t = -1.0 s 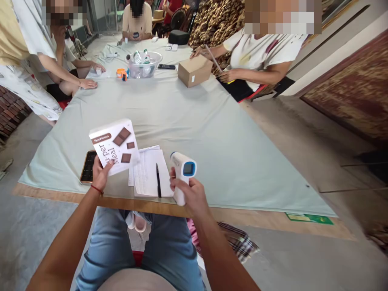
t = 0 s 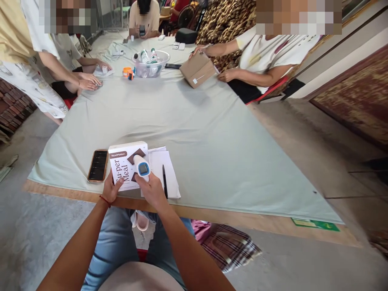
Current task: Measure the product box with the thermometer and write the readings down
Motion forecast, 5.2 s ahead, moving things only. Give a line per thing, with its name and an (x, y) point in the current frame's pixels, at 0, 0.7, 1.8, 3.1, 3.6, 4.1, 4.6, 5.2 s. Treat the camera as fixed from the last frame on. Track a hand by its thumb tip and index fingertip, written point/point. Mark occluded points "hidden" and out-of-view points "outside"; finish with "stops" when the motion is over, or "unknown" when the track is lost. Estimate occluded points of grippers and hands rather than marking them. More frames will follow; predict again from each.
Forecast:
white Super Meal product box: (129, 166) (129, 164) (125, 133) stops
white and blue infrared thermometer: (143, 171) (142, 171) (179, 193) (186, 177) stops
black pen: (165, 181) (165, 181) (165, 181) (164, 180) (175, 188) (176, 183) (171, 185) (172, 185)
left hand: (123, 179)/(122, 168) (123, 180)/(121, 169) (127, 155)/(115, 147) (147, 195)/(145, 175) (147, 194)/(148, 177) (148, 195)/(149, 181) (148, 195)/(149, 182) unknown
right hand: (137, 175)/(138, 179) (136, 175)/(136, 177) (174, 193)/(172, 192) (164, 179)/(165, 173) (167, 180)/(163, 176) (160, 184)/(159, 184) (158, 185)/(156, 185) (158, 185)/(156, 186)

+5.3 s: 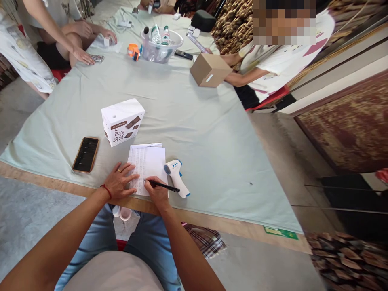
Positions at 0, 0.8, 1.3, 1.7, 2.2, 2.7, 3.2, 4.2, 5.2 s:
white Super Meal product box: (123, 122) (123, 122) (123, 122) (123, 122) (123, 122) (123, 122) (123, 122) (122, 120) (126, 148)
white and blue infrared thermometer: (176, 177) (176, 177) (176, 177) (176, 177) (176, 177) (176, 177) (176, 177) (173, 173) (140, 173)
black pen: (162, 185) (164, 185) (163, 185) (164, 185) (163, 185) (165, 186) (168, 190) (157, 174) (157, 174)
right hand: (147, 181)/(146, 182) (149, 181)/(146, 182) (148, 182)/(146, 182) (149, 181)/(147, 182) (149, 182)/(147, 183) (150, 181)/(148, 182) (156, 177)/(151, 174) (170, 179)/(177, 172) (135, 177)/(136, 186)

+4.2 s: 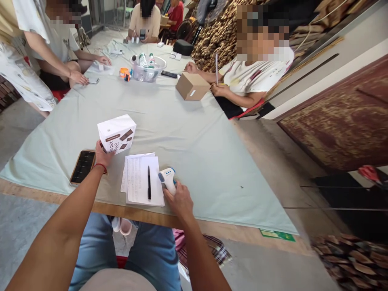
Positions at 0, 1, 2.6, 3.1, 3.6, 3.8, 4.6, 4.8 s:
white Super Meal product box: (117, 134) (122, 159) (121, 160) (113, 146) (117, 130) stops
white and blue infrared thermometer: (169, 181) (134, 183) hidden (153, 196) (169, 200) (170, 199) (173, 188) (173, 188)
left hand: (117, 152)/(105, 140) (112, 169)/(112, 164) (115, 172)/(112, 163) (112, 162)/(102, 153) (114, 155)/(102, 145) (127, 177)/(124, 167) (136, 204)/(135, 184) (136, 202)/(137, 186)
right hand: (166, 188)/(173, 181) (131, 187)/(133, 196) unknown

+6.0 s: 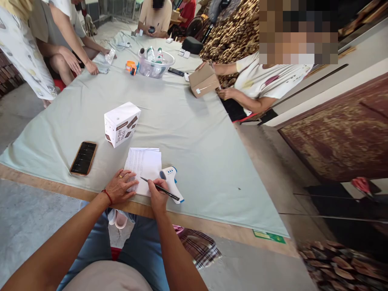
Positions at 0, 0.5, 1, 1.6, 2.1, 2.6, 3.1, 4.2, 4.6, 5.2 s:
black pen: (160, 188) (161, 191) (157, 188) (155, 188) (156, 188) (156, 188) (157, 188) (158, 194) (150, 179) (150, 177)
right hand: (150, 180)/(151, 182) (147, 183)/(147, 182) (145, 183)/(144, 185) (143, 183)/(142, 185) (144, 183)/(143, 185) (144, 184)/(143, 185) (145, 183)/(144, 185) (150, 181)/(146, 180) (158, 170)/(151, 162) (166, 180)/(170, 177)

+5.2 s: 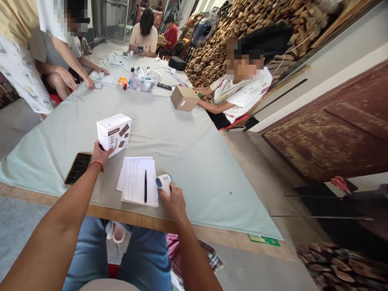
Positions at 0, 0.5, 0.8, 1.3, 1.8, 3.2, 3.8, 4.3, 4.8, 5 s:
white Super Meal product box: (115, 134) (119, 158) (119, 159) (119, 159) (118, 158) (118, 139) stops
white and blue infrared thermometer: (164, 184) (131, 183) (127, 182) (127, 183) (127, 183) (165, 203) (165, 186) (168, 190) stops
black pen: (145, 186) (145, 186) (145, 186) (145, 186) (145, 186) (145, 186) (145, 186) (146, 184) (154, 195) (153, 196)
left hand: (115, 149)/(104, 140) (107, 166)/(109, 163) (107, 167)/(108, 162) (107, 167)/(108, 161) (110, 168)/(108, 161) (125, 180)/(123, 167) (130, 200)/(128, 179) (131, 204)/(129, 181) (133, 202)/(130, 180) (134, 201)/(134, 185)
right hand: (162, 189)/(165, 185) (128, 188)/(128, 196) (123, 186)/(123, 192) (123, 186)/(123, 193) (122, 186)/(122, 192) (162, 205)/(160, 206) (162, 194)/(168, 188) (146, 186)/(147, 176) (152, 189)/(149, 183) (146, 189)/(145, 185)

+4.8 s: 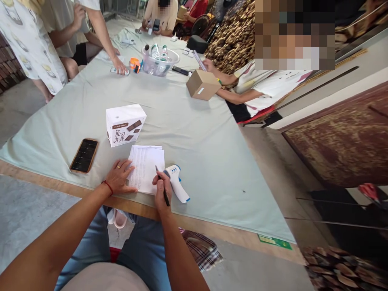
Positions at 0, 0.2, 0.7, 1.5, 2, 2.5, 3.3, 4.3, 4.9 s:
left hand: (137, 192)/(135, 169) (138, 190)/(139, 175) (137, 188)/(138, 176) (137, 188)/(140, 179) unknown
right hand: (159, 180)/(156, 173) (152, 179)/(151, 176) (150, 179)/(149, 177) (147, 179)/(146, 180) (147, 179)/(146, 181) (148, 179)/(147, 180) (148, 180)/(146, 181) (148, 179)/(147, 181) (158, 174)/(152, 165)

